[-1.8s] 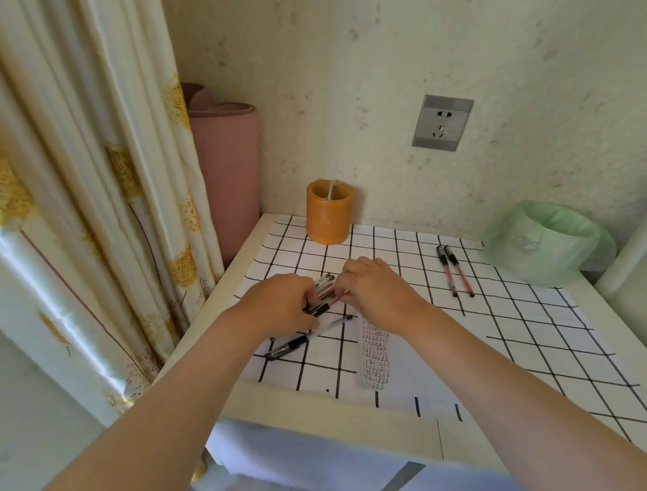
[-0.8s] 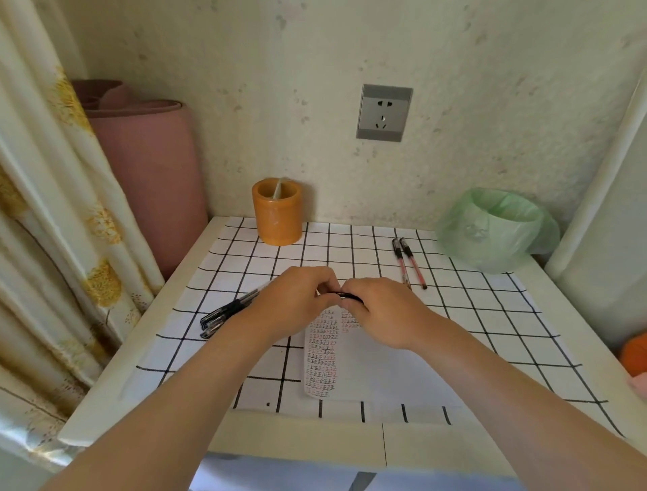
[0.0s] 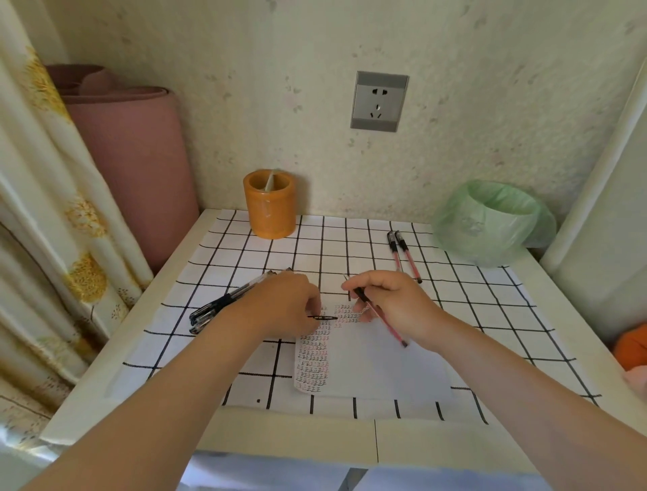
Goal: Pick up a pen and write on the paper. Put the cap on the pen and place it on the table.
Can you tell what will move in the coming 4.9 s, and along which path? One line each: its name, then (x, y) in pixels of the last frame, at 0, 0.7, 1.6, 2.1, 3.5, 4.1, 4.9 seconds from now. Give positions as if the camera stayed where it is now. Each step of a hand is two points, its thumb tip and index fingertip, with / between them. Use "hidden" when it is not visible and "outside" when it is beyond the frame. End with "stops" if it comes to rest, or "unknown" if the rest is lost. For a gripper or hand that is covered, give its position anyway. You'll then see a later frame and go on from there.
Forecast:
red gel pen with black grip: (381, 316) (388, 305) (391, 310) (387, 317) (387, 318) (398, 299) (370, 290)
clear pen cap with black clip: (322, 318) hidden hidden hidden hidden (330, 335) (309, 289)
left hand: (320, 319)/(320, 311) (338, 339)/(339, 307) (343, 344)/(351, 309) (343, 344)/(351, 309) (343, 345)/(350, 309) (332, 342)/(336, 308) (313, 295)/(316, 284)
right hand: (368, 292)/(343, 289) (353, 322)/(355, 321) (352, 322)/(360, 322) (349, 328)/(358, 326) (347, 329)/(355, 328) (362, 297)/(360, 294) (355, 294)/(351, 288)

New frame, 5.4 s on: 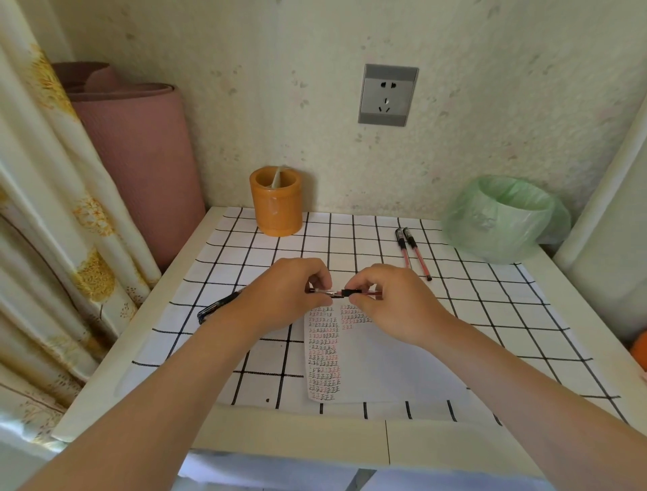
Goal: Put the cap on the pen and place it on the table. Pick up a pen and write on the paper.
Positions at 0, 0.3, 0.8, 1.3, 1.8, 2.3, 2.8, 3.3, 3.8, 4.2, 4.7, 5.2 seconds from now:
red gel pen with black grip: (368, 293) (360, 298) (367, 299) (372, 253) (427, 250) stops
clear pen cap with black clip: (322, 293) (346, 298) (345, 260) (344, 228) (415, 233) stops
red gel pen with black grip: (259, 301) (259, 301) (259, 301) (259, 301) (259, 301) (259, 301) (259, 301) (258, 302) (284, 280) (332, 283) (368, 296) (373, 310)
clear pen cap with black clip: hidden hidden hidden hidden hidden hidden hidden (238, 312) (266, 279) (311, 277) (337, 288) (334, 332)
left hand: (332, 301)/(330, 289) (355, 306)/(345, 299) (355, 299)/(356, 302) (335, 245)/(322, 230) (390, 333)/(387, 296) (372, 305)/(370, 275) (262, 309)/(254, 297) (246, 315)/(244, 302) (280, 282)/(278, 275) (316, 281)/(317, 282) (336, 291)/(336, 288) (333, 327)/(336, 310)
right hand: (351, 295)/(343, 289) (331, 320)/(363, 308) (337, 307)/(369, 307) (393, 271)/(384, 266) (443, 267)/(441, 257) (410, 251)/(405, 244) (290, 288)/(274, 281) (269, 296)/(270, 290) (285, 285)/(278, 277) (320, 283)/(327, 290) (344, 295)/(340, 281) (368, 304)/(349, 284)

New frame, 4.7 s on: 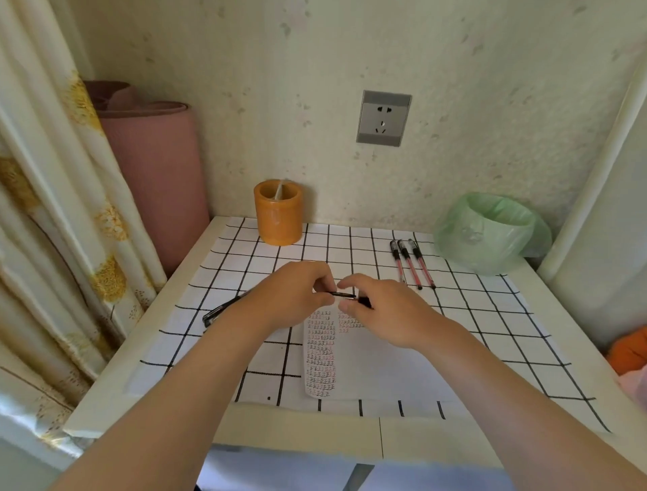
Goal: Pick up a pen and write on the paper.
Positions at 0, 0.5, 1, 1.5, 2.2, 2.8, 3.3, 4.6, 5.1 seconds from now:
red gel pen with black grip: (364, 301) (369, 315) (403, 299) (391, 316) (390, 319) (391, 322) (390, 321) (385, 301) (367, 306)
clear pen cap with black clip: (336, 294) (332, 336) hidden hidden hidden hidden hidden (323, 339) (323, 312)
left hand: (334, 296)/(334, 294) (331, 331)/(333, 315) (348, 348)/(354, 310) (349, 352)/(357, 314) (348, 353)/(353, 317) (348, 353)/(353, 316) (348, 354)/(353, 316) (320, 335)/(323, 317) (321, 315)/(321, 304)
right hand: (341, 300)/(338, 287) (364, 309)/(346, 290) (371, 313)/(368, 310) (355, 328)/(364, 328) (354, 330)/(362, 330) (355, 334)/(363, 332) (355, 331)/(363, 330) (378, 290)/(363, 271) (360, 308)/(352, 302)

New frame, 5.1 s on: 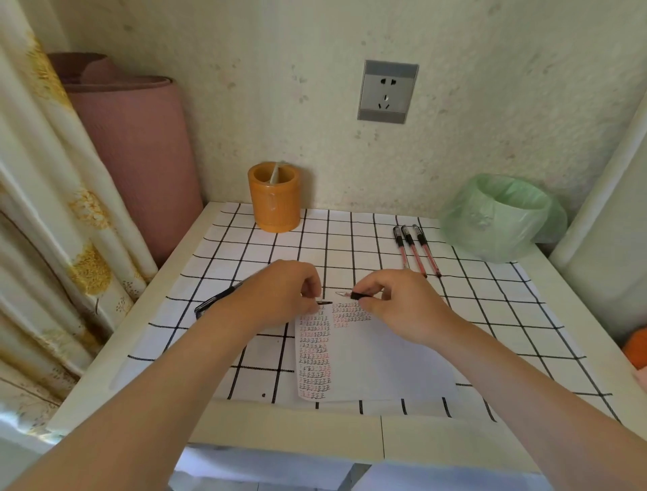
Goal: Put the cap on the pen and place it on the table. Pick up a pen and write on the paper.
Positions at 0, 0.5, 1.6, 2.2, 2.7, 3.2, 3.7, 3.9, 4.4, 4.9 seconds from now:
red gel pen with black grip: (368, 297) (360, 303) (366, 276) (443, 245) (439, 248) (434, 252) stops
clear pen cap with black clip: (321, 303) (324, 304) (334, 263) (434, 223) (431, 231) (425, 231) stops
gray retractable pen: hidden hidden hidden hidden hidden hidden hidden (255, 308) (273, 270) (350, 255)
left hand: (319, 306)/(319, 295) (324, 309)/(323, 297) (339, 250)/(340, 256) (381, 319)/(378, 289) (379, 321)/(378, 289) (281, 285)/(279, 277) (241, 337)/(236, 327) (243, 333)/(239, 322) (256, 278)/(258, 273) (336, 281)/(328, 288)
right hand: (361, 299)/(352, 292) (351, 305)/(340, 301) (372, 289)/(367, 275) (457, 265)/(449, 267) (442, 255)/(443, 257) (321, 272)/(308, 264) (270, 303)/(264, 296) (267, 307)/(264, 299) (280, 271)/(275, 251) (373, 212)/(346, 225)

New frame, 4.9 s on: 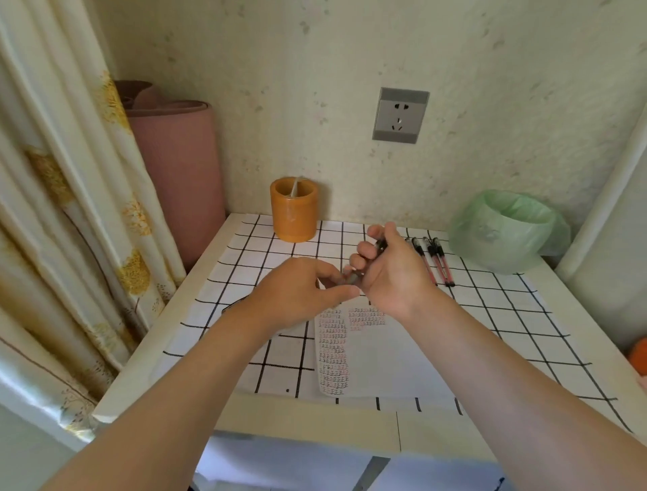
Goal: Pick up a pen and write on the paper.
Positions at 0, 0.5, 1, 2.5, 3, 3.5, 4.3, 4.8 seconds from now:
gray retractable pen: (368, 262) (406, 282) (407, 270) (405, 316) (406, 316) (407, 316) (405, 318) (422, 289)
left hand: (357, 285)/(349, 292) (355, 309)/(358, 302) (361, 341)/(361, 302) (360, 346)/(367, 314) (361, 346)/(367, 312) (360, 347)/(367, 313) (360, 347)/(366, 314) (358, 347)/(361, 307)
right hand: (390, 223)/(366, 235) (415, 236)/(404, 242) (409, 246)/(373, 274) (368, 327)/(373, 325) (370, 327)/(377, 325) (371, 330)/(378, 326) (369, 331)/(375, 327) (383, 285)/(390, 293)

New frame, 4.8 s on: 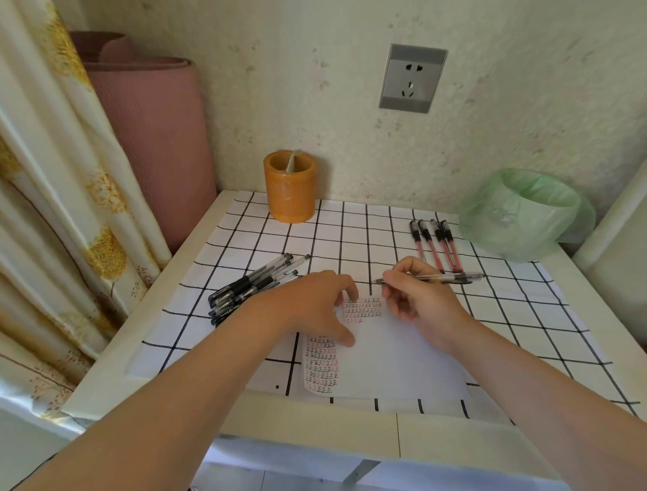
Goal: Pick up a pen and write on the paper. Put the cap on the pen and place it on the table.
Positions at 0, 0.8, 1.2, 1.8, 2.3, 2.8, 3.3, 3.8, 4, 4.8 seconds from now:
gray retractable pen: (429, 278) (413, 273) (360, 248) (353, 228) (353, 240) (335, 238) stops
clear gel pen with black grip: hidden hidden hidden hidden (268, 279) (271, 279) (301, 268) (367, 255) (370, 268) (381, 278)
clear pen cap with black clip: hidden hidden hidden hidden hidden hidden (290, 315) (340, 267) (338, 270) (356, 274)
left hand: (355, 339)/(360, 296) (356, 263)/(362, 257) (360, 245)/(371, 234) (340, 250)/(341, 245) (283, 318)/(285, 306) (274, 284)/(275, 282) (309, 243)/(306, 236) (340, 271)/(341, 281) (337, 271)/(338, 271) (352, 274)/(352, 271)
right hand: (386, 273)/(393, 281) (419, 220)/(413, 255) (367, 266)/(358, 257) (345, 241)/(339, 253) (356, 247)/(361, 258) (309, 242)/(307, 244) (288, 278)/(287, 282) (366, 244)/(362, 268) (367, 250)/(378, 260) (358, 276)/(352, 264)

